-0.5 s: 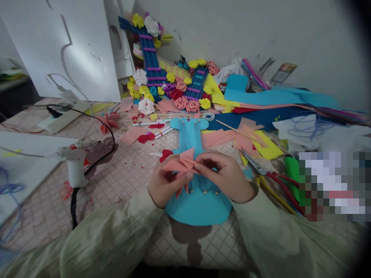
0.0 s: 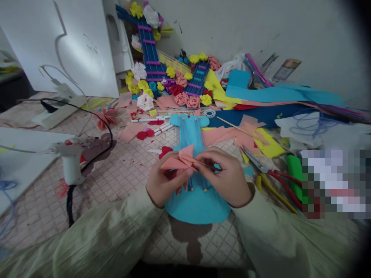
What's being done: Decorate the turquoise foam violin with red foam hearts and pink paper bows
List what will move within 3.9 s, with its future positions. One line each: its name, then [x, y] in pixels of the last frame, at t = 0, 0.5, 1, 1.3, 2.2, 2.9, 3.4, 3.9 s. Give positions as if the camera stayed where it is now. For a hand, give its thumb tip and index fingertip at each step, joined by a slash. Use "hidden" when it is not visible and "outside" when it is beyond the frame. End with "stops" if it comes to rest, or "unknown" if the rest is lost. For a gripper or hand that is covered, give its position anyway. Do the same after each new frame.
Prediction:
pink folded paper flower: [183, 161] [182, 162] [181, 162] [183, 162] [171, 158] [195, 183] stops
short wooden stick: [194, 161] [193, 161] [193, 162] [194, 162] [194, 161] [214, 169] [213, 173] [207, 172]
right hand: [197, 162]/[195, 163] [197, 162]/[195, 163] [196, 164]/[194, 165] [197, 163]/[195, 165] [198, 162]/[197, 162] [202, 177]/[203, 179] [201, 177]/[202, 179] [196, 176]/[205, 182]

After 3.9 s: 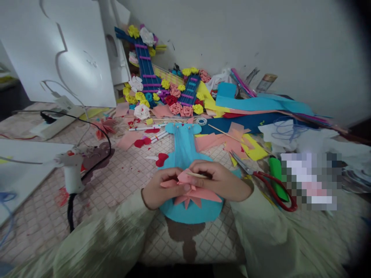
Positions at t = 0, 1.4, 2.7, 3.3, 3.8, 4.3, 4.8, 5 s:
pink folded paper flower: [188, 188] [195, 170] [224, 184] [185, 160] [187, 164] stops
short wooden stick: [198, 175] [228, 140] [276, 133] [204, 147] [204, 154] [208, 154] stops
left hand: [191, 187]/[190, 185] [127, 224]/[143, 186] [216, 178]/[213, 177] [184, 159]/[183, 162] [184, 163]/[185, 160] [186, 166]/[186, 164] [182, 164]/[185, 161] [183, 165]/[185, 163]
right hand: [188, 179]/[197, 185] [201, 168]/[203, 154] [256, 131]/[246, 144] [187, 160]/[189, 163] [191, 162]/[196, 167] [190, 165]/[196, 166] [193, 161]/[199, 165] [193, 162]/[202, 167]

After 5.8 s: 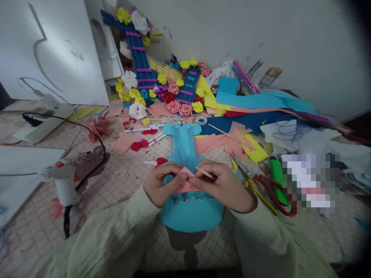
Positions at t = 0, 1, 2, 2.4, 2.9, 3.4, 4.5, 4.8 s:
pink folded paper flower: [185, 181] [185, 178] [185, 178] [188, 181] [188, 183] [188, 184] [189, 189] [188, 188]
short wooden stick: [204, 172] [202, 171] [191, 170] [187, 168] [183, 171] [180, 172] [178, 175] [177, 174]
left hand: [187, 175]/[189, 178] [183, 170]/[187, 175] [184, 170]/[189, 173] [188, 177]/[194, 176] [186, 176]/[189, 169] [186, 176]/[190, 170] [188, 179]/[192, 177] [187, 178]/[191, 178]
right hand: [190, 180]/[199, 185] [192, 173]/[196, 181] [201, 170]/[200, 171] [202, 172]/[194, 173] [197, 172]/[190, 174] [195, 175]/[190, 171] [196, 177]/[187, 173] [196, 175]/[183, 173]

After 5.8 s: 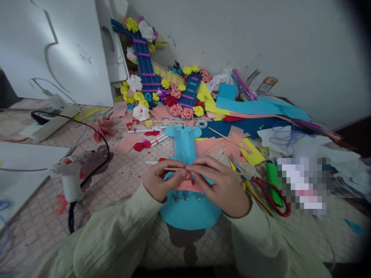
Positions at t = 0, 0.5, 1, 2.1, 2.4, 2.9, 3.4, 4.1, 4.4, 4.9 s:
pink folded paper flower: [187, 183] [188, 183] [189, 185] [188, 184] [189, 183] [186, 180] [184, 178] [184, 175] stops
short wooden stick: [178, 169] [180, 170] [181, 172] [184, 173] [184, 171] [180, 169] stops
right hand: [195, 173]/[184, 170] [192, 174]/[186, 171] [192, 175]/[187, 173] [192, 176]/[189, 176] [192, 174]/[190, 176] [193, 173]/[190, 175] [193, 172]/[192, 173] [195, 172]/[195, 171] [194, 172]/[193, 172] [196, 169]/[189, 171]

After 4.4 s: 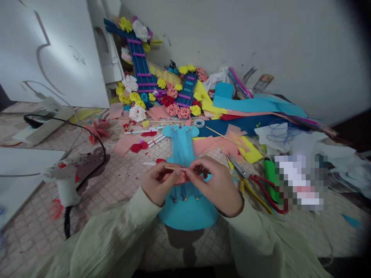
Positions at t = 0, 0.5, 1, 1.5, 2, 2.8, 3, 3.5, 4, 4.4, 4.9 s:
pink folded paper flower: [180, 175] [182, 175] [183, 179] [180, 178] [183, 180] [183, 177] [185, 174] [183, 179] [181, 183] [179, 180] [180, 179]
white hot glue gun: [65, 178] [65, 178] [65, 178] [65, 178] [65, 178] [65, 178] [65, 178] [64, 177] [133, 252] [172, 229] [175, 227]
short wooden stick: [178, 168] [179, 168] [179, 168] [179, 166] [179, 169] [186, 166] [189, 162] [186, 165] [184, 170] stops
left hand: [182, 171]/[183, 169] [184, 174]/[182, 169] [185, 175]/[185, 170] [183, 173]/[185, 170] [183, 175]/[186, 171] [180, 175]/[181, 168] [157, 201]/[156, 184] [86, 180]/[82, 188] [138, 238]/[141, 226] [157, 226]/[161, 217] [157, 223]/[163, 216]
right hand: [190, 172]/[190, 172] [193, 169]/[186, 171] [194, 169]/[188, 171] [192, 169]/[187, 170] [192, 172]/[187, 172] [196, 168]/[193, 173] [199, 165]/[196, 169] [196, 169]/[194, 175] [194, 174]/[190, 182] stops

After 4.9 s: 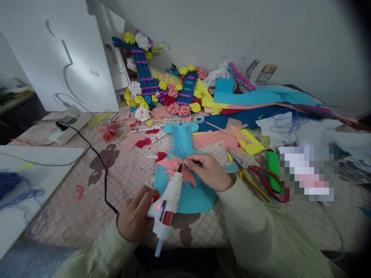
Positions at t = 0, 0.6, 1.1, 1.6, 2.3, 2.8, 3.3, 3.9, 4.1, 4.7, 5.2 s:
pink folded paper flower: [174, 166] [175, 165] [175, 166] [180, 170] [179, 166] [179, 165] [179, 166] [185, 167] [184, 167] [177, 166] [177, 166]
white hot glue gun: [168, 204] [168, 202] [167, 202] [163, 201] [78, 156] [86, 158] [85, 162] stops
left hand: [155, 203]/[160, 197] [156, 202]/[159, 197] [155, 202]/[158, 198] [152, 202]/[156, 197] [92, 164]/[93, 172] [100, 161]/[98, 167] unknown
right hand: [184, 160]/[184, 170] [184, 161]/[185, 170] [184, 162]/[185, 171] [184, 162]/[183, 170] [188, 157]/[186, 163] [189, 157]/[186, 161] [188, 158]/[186, 164] [194, 159]/[193, 167] [192, 158]/[191, 166] [189, 158]/[185, 162] [188, 161]/[186, 162]

